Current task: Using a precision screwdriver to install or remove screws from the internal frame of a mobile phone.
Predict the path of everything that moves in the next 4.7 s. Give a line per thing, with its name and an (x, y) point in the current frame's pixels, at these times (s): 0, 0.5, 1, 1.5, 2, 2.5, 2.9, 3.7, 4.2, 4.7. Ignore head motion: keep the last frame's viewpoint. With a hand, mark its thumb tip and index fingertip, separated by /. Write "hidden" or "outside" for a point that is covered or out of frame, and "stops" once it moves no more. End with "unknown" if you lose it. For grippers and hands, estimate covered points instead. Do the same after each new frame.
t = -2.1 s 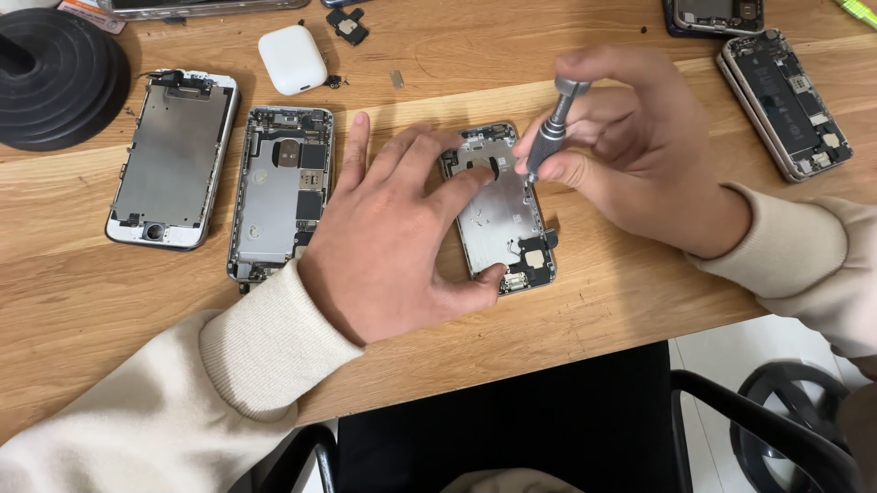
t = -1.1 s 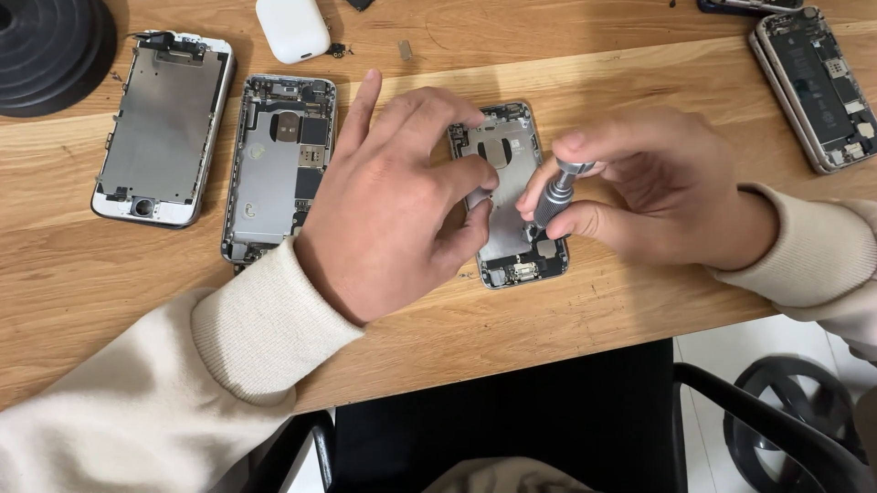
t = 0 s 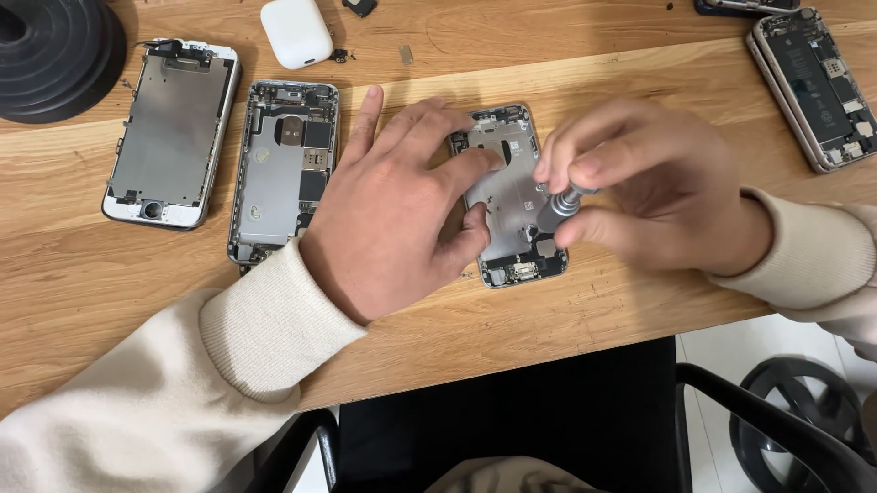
grey precision screwdriver: (562, 205) (559, 197) (560, 206) (563, 161) (549, 183) (549, 183) (549, 188) (552, 188) (578, 144) (588, 168)
left hand: (476, 217)/(494, 166) (476, 218)/(495, 167) (474, 219)/(494, 166) (503, 230)/(516, 197) (524, 293)/(509, 224) (524, 294)/(507, 218) (522, 291)/(512, 214) (523, 294)/(509, 212) (536, 242)/(522, 215) (492, 217)/(484, 217)
right hand: (561, 246)/(586, 175) (572, 239)/(562, 168) (561, 217)/(564, 177) (559, 211)/(583, 100) (546, 230)/(554, 139) (544, 228)/(552, 136) (547, 233)/(555, 143) (546, 225)/(556, 141) (563, 198)/(627, 76) (584, 215)/(602, 119)

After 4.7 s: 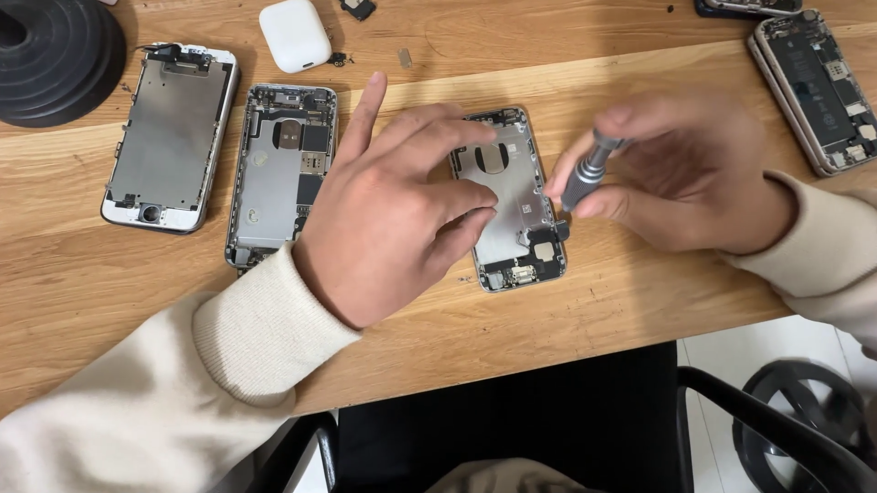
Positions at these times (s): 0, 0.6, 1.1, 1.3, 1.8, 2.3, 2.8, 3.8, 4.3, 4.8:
grey precision screwdriver: (588, 173) (574, 191) (589, 195) (584, 200) (584, 204) (585, 199) (579, 198) (576, 192) (577, 135) (564, 166)
left hand: (491, 221)/(483, 221) (480, 226)/(484, 180) (481, 225)/(484, 180) (483, 226)/(482, 180) (483, 225)/(482, 175) (481, 225)/(480, 175) (481, 227)/(483, 175) (481, 226)/(483, 173) (513, 244)/(511, 203) (495, 212)/(488, 204)
right hand: (584, 220)/(601, 125) (574, 233)/(582, 152) (592, 242)/(622, 156) (601, 239)/(603, 166) (608, 179)/(594, 175) (583, 243)/(601, 168) (603, 224)/(587, 172) (600, 231)/(579, 161) (565, 198)/(615, 66) (547, 210)/(586, 96)

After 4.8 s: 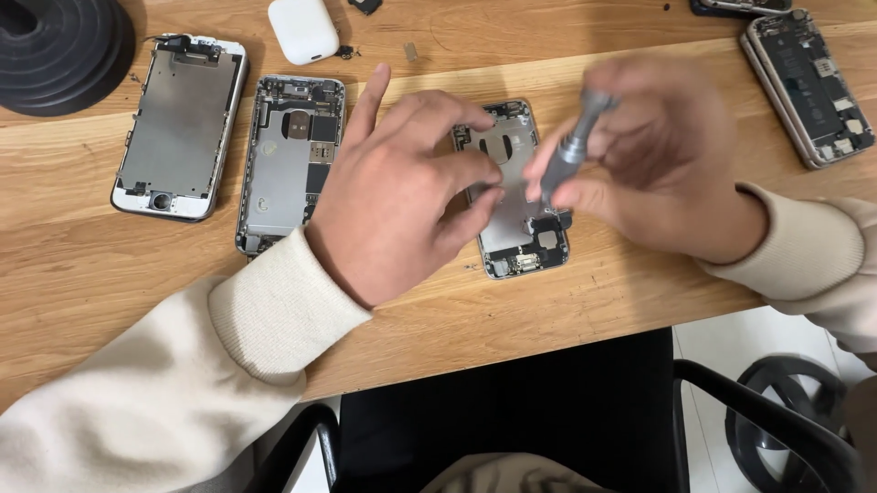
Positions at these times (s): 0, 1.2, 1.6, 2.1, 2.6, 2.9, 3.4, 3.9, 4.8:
grey precision screwdriver: (570, 151) (554, 232) (561, 245) (567, 237) (562, 235) (561, 239) (557, 200) (579, 90) (504, 238)
left hand: (500, 200)/(494, 192) (488, 212)/(494, 165) (488, 215)/(493, 166) (487, 210)/(495, 164) (487, 212)/(495, 159) (490, 213)/(495, 160) (488, 215)/(496, 166) (504, 199)/(502, 185) (487, 191)/(476, 151)
right hand: (552, 195)/(592, 81) (559, 267)/(558, 202) (586, 303)/(580, 240) (591, 216)/(577, 220) (577, 286)/(583, 215) (586, 286)/(581, 227) (558, 250)/(562, 153) (552, 129)/outside (492, 266)/(497, 215)

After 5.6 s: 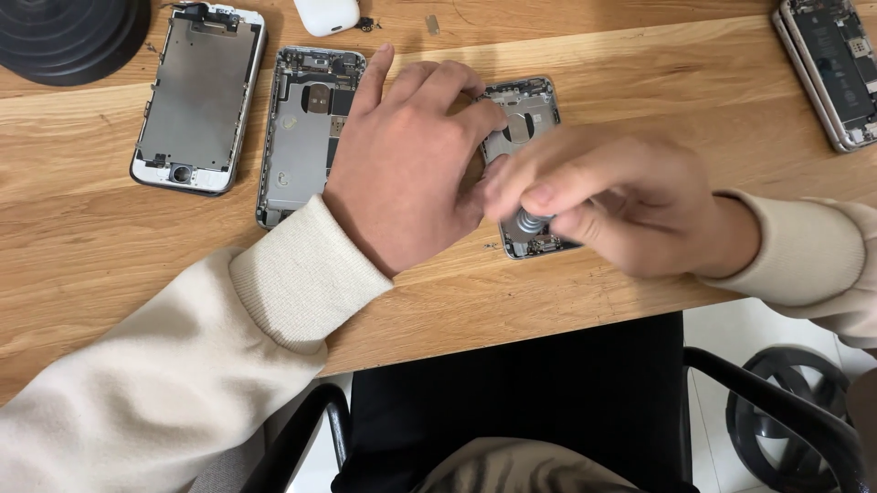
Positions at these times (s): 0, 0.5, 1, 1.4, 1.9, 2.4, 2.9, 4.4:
grey precision screwdriver: (530, 222) (535, 217) (532, 225) (528, 226) (584, 51) (591, 79) (544, 199) (562, 211)
left hand: (497, 193)/(501, 124) (507, 166)/(499, 124) (511, 169)/(502, 120) (502, 188)/(498, 124) (518, 177)/(525, 142) (524, 174)/(520, 151) (508, 179)/(509, 139) (508, 178)/(512, 136)
right hand: (547, 213)/(535, 206) (529, 237)/(554, 190) (547, 246)/(540, 216) (542, 291)/(528, 214) (563, 95)/outside (564, 124)/outside (538, 248)/(556, 160) (572, 194)/(579, 185)

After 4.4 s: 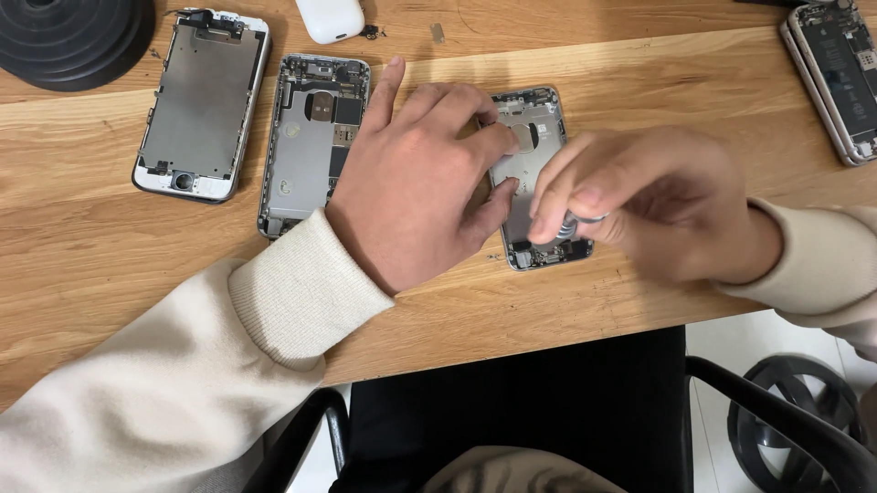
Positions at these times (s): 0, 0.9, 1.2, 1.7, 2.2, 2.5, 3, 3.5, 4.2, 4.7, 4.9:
grey precision screwdriver: (565, 227) (552, 244) (546, 235) (552, 207) (546, 223) (545, 230) (545, 231) (560, 237) (546, 223) (546, 213) (591, 93)
right hand: (575, 209)/(583, 203) (552, 292)/(576, 244) (544, 290)/(557, 222) (546, 238)/(561, 173) (543, 250)/(552, 192) (540, 247)/(553, 215) (537, 252)/(554, 215) (566, 291)/(598, 223) (522, 247)/(516, 233) (541, 247)/(550, 177) (574, 148)/outside

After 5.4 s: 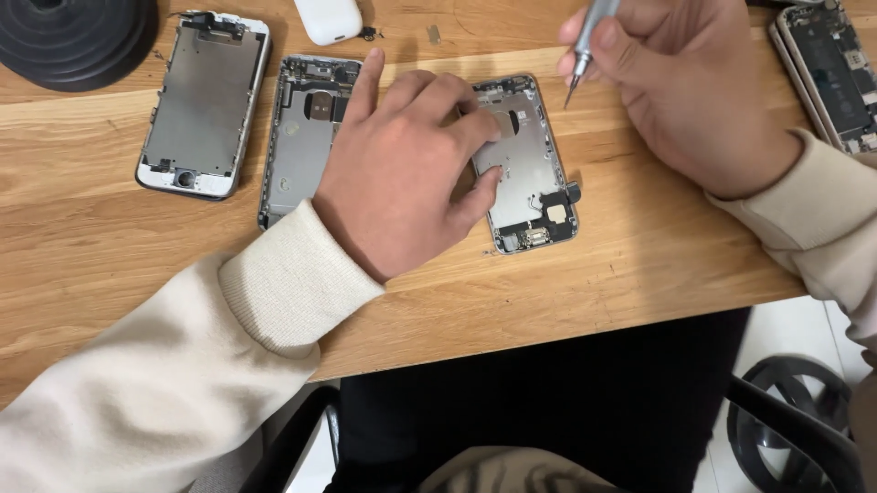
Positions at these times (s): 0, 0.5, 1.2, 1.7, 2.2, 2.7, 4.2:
grey precision screwdriver: (591, 30) (574, 174) (562, 197) (565, 205) (580, 211) (571, 203) (573, 203)
right hand: (596, 29)/(573, 31) (569, 219)/(587, 126) (560, 240)/(572, 157) (567, 238)/(575, 175) (593, 219)/(595, 192) (597, 207)/(581, 178) (578, 225)/(593, 173)

